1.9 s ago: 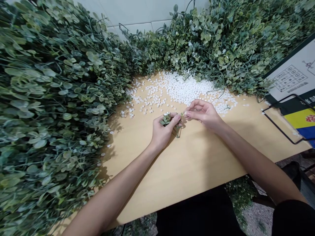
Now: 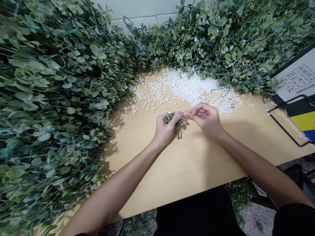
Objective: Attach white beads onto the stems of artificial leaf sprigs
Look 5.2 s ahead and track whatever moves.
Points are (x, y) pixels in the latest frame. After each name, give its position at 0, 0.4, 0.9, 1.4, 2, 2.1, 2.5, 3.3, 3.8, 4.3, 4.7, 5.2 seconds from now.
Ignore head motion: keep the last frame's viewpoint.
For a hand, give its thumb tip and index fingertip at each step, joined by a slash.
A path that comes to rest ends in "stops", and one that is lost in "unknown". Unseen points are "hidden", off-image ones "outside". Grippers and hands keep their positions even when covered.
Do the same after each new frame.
right hand: (185, 117)/(193, 116) (185, 117)/(192, 117) (186, 114)/(194, 112) (185, 116)/(194, 116) (184, 116)/(193, 117) (184, 116)/(193, 118) (185, 118)/(192, 121) (185, 117)/(191, 120) (186, 113)/(193, 110) (185, 115)/(193, 109) (186, 116)/(196, 111) (186, 117)/(197, 113)

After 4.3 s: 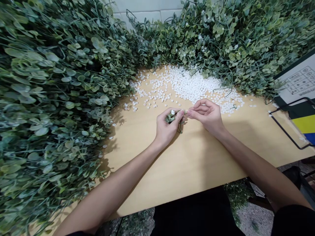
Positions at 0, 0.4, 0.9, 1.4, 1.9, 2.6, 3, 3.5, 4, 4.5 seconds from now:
right hand: (188, 114)/(195, 108) (188, 115)/(198, 110) (188, 115)/(200, 112) stops

